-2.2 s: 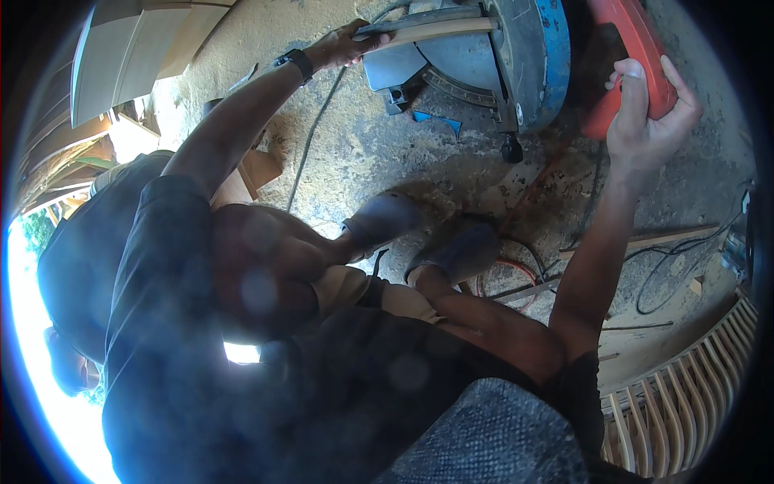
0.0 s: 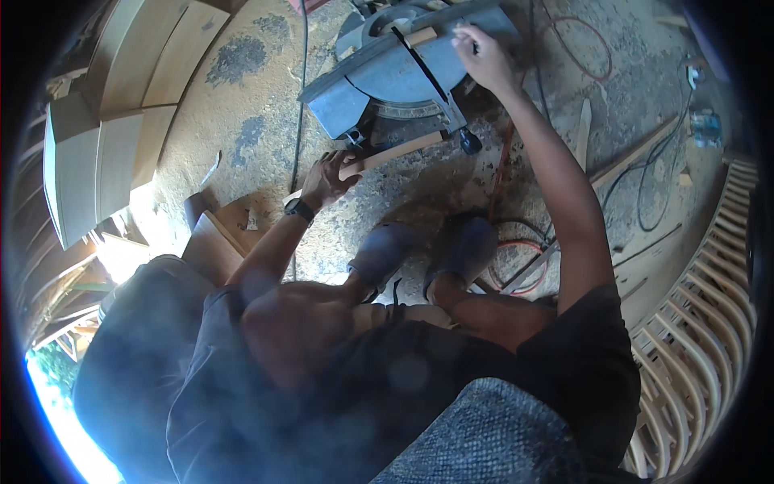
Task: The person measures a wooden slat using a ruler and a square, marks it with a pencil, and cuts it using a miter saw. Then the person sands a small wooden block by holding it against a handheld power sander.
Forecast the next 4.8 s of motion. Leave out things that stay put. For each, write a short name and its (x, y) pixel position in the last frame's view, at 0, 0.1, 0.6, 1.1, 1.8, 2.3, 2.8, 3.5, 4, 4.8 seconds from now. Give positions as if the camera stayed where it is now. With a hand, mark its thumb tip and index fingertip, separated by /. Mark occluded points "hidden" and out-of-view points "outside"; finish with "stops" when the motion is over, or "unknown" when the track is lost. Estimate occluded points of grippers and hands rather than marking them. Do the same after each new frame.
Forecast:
long wooden slat: (366, 163) (368, 162) (378, 161) (381, 155) (360, 145) (354, 148) (359, 148) (357, 157) (365, 157) (483, 227)
black marker pen: hidden hidden hidden hidden hidden (476, 284) (455, 321) (457, 339) (457, 343) (472, 340)
left hand: (354, 173)/(349, 158) (361, 171)/(357, 155) (378, 152)/(377, 152) (361, 155)/(357, 148) (339, 160)/(341, 151) (347, 162)/(350, 152) (375, 166)/(378, 156) (393, 166)/(395, 157) (404, 165)/(406, 156) (460, 207)/(463, 198)
right hand: (450, 34)/(454, 22) (432, 48)/(440, 25) (434, 69)/(449, 71) (443, 201)/(444, 192) (456, 216)/(462, 203) (457, 302)/(472, 288) (447, 335)/(453, 331) (451, 359)/(454, 357) (451, 356)/(456, 346) (464, 351)/(467, 340)

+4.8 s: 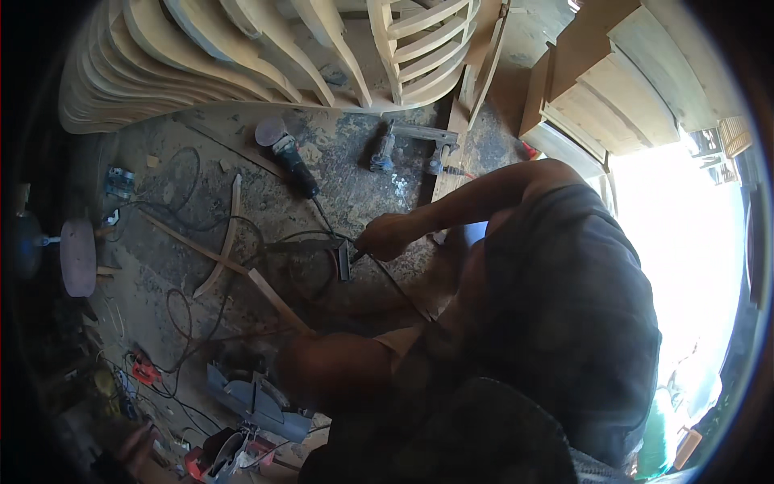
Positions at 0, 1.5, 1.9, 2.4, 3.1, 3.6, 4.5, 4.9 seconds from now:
long wooden slat: (289, 316) (349, 195) stops
small wooden block: hidden (441, 90) (463, 75) (458, 73) (457, 60) hidden hidden hidden
black marker pen: (359, 254) (457, 136) (461, 140) hidden hidden hidden hidden hidden
left hand: (301, 323)/(295, 325) (444, 101)/(440, 88) (468, 80)/(455, 69) (461, 76)/(451, 72) (450, 76)/(443, 63) (461, 66)/(437, 53) (457, 64)/(440, 55) (449, 76)/(441, 54)
right hand: (376, 251)/(368, 252) (455, 137)/(457, 128) (470, 150)/(466, 143) (468, 86)/(462, 83) (462, 70)/(461, 66) (460, 69)/(458, 59) (456, 68)/(456, 59) (459, 66)/(452, 52)

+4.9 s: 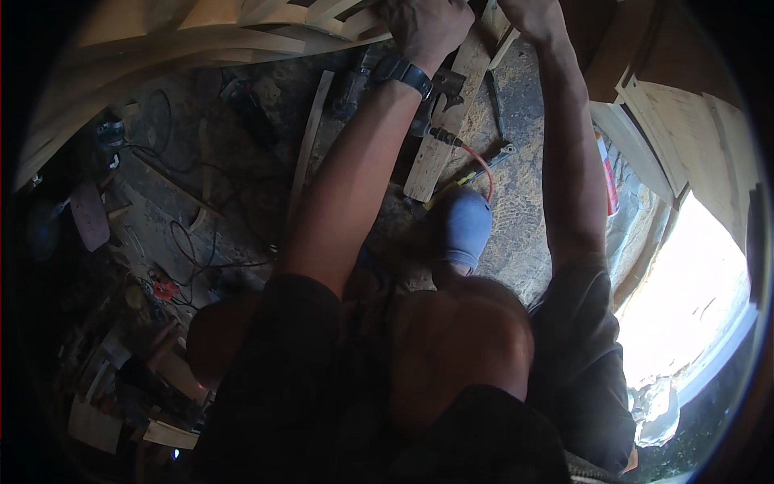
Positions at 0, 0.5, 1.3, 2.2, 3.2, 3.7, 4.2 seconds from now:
small wooden block: hidden hidden hidden (258, 130) (244, 145) (273, 216) (231, 155)
handheld power disc sander: (248, 113) (248, 113) (248, 113) (248, 113) (261, 134) (290, 179) (445, 163)
left hand: outside outside outside (261, 133)/(262, 128) (256, 131)/(260, 129) (308, 209)/(288, 208) (233, 159)/(244, 143)
right hand: outside outside outside (400, 157)/(395, 149) (300, 141)/(308, 142) (271, 197)/(294, 141) (465, 171)/(427, 112)

